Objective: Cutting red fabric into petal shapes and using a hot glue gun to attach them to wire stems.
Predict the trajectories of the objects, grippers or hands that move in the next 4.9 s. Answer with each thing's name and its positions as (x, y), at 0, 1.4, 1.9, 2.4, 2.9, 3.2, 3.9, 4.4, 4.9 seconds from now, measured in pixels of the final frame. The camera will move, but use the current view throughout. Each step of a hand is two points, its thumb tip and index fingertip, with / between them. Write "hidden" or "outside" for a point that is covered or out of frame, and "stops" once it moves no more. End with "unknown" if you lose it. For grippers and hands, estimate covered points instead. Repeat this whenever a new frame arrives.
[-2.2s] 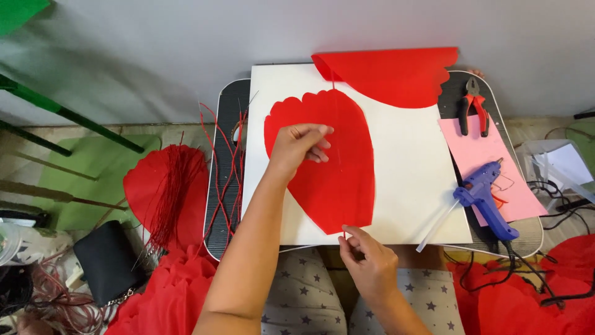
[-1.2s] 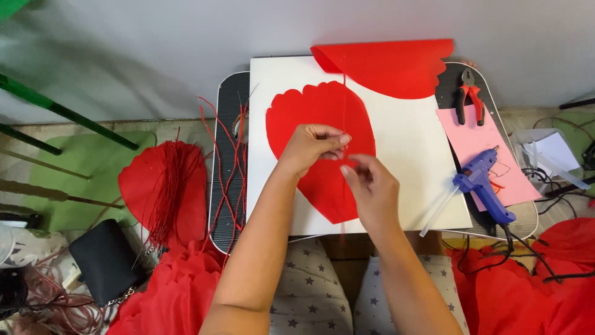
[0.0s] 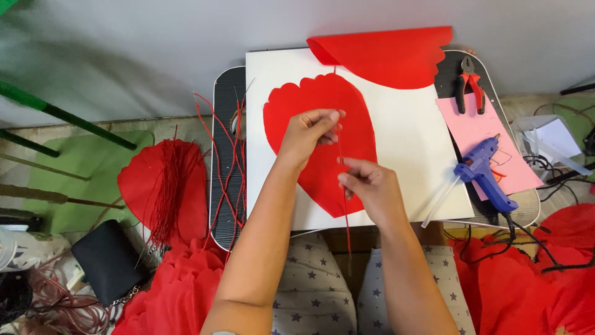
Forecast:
red wrapped wire stem: (341, 163) (327, 168) (340, 154) (334, 157) (331, 162) stops
left hand: (336, 114)/(339, 116) (304, 100)/(305, 91) (324, 116)/(330, 111) (320, 113)/(323, 114) (325, 131)/(311, 115) (322, 129)/(315, 113) (324, 137)/(316, 116) stops
right hand: (343, 178)/(343, 162) (344, 188)/(335, 189) (356, 235)/(350, 242) (353, 248)/(348, 250) (358, 239)/(355, 243) (354, 233)/(350, 237) (352, 234)/(346, 239) (355, 227)/(349, 233) (354, 225)/(348, 231)

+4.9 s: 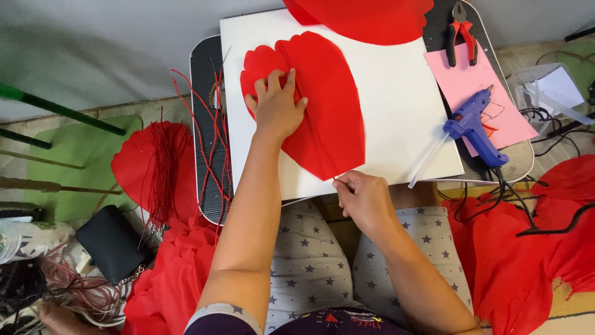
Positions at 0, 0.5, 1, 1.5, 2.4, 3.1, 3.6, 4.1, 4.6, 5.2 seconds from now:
left hand: (304, 98)/(293, 74) (304, 99)/(293, 74) (307, 97)/(292, 72) (308, 97)/(292, 70) (310, 98)/(291, 73) (316, 106)/(292, 72) (321, 110)/(294, 71) (325, 119)/(295, 71) (326, 128)/(300, 76) (325, 128)/(299, 75)
right hand: (340, 186)/(335, 192) (341, 186)/(340, 180) (346, 184)/(345, 175) (354, 182)/(351, 173) (337, 166)/(335, 157) (353, 189)/(347, 171) (353, 186)/(346, 171) (355, 186)/(348, 171) (352, 186)/(346, 171) (348, 189)/(342, 175)

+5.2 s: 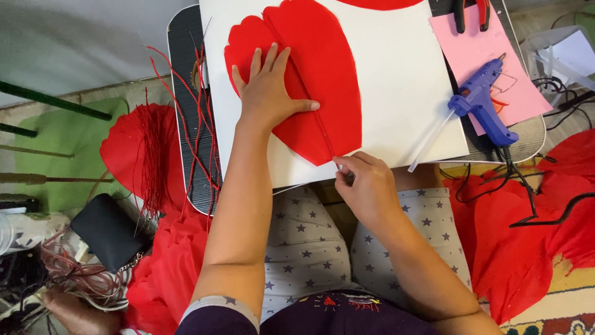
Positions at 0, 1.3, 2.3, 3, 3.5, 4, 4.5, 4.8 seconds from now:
right hand: (342, 176)/(336, 161) (274, 19)/(277, 22) (306, 73)/(309, 76) (294, 46)/(300, 49) (291, 50)/(306, 44) (276, 23)/(281, 28) (283, 24)/(286, 31) (279, 24)/(288, 29)

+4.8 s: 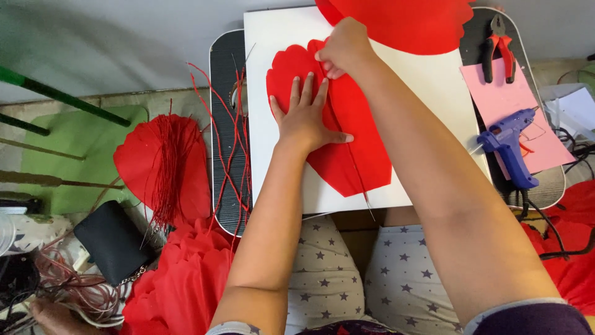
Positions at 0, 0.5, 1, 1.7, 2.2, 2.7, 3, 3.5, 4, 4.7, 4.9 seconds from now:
right hand: (321, 57)/(329, 62) (339, 102)/(336, 105) (357, 104)/(361, 107) (369, 206)/(369, 195) (367, 206)/(367, 199) (382, 193)/(375, 185) (369, 194)/(364, 184) (366, 194)/(362, 186) (365, 193)/(362, 186) (377, 183)/(372, 174) (379, 177)/(373, 173)

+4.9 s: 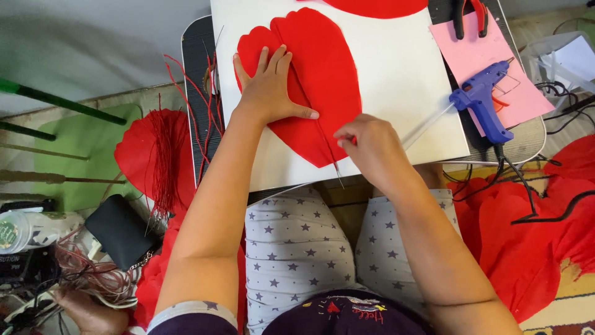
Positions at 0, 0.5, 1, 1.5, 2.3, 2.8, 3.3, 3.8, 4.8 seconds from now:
blue hot glue gun: (478, 91) (478, 91) (478, 91) (478, 91) (478, 91) (478, 91) (477, 93) (484, 86) (324, 26)
right hand: (344, 143)/(339, 140) (338, 163)/(339, 159) (335, 170)/(346, 173) (340, 172)/(351, 183) (339, 174)/(351, 183) (358, 161)/(361, 164) (474, 118)/(496, 101) (482, 111)/(503, 100) (322, 40)/(329, 60)

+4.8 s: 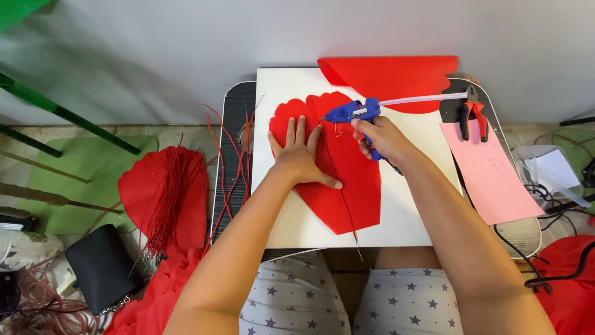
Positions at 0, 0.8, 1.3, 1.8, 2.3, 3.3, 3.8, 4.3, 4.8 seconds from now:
blue hot glue gun: (358, 113) (353, 104) (346, 94) (342, 88) (377, 109) (367, 126) (372, 133) (367, 124) (376, 145)
right hand: (355, 123)/(357, 139) (351, 117)/(352, 131) (344, 108)/(347, 122) (339, 100)/(342, 114) (369, 116)/(372, 129) (363, 134)/(364, 154) (369, 140)/(369, 161) (362, 133)/(363, 151) (372, 155)/(373, 172)

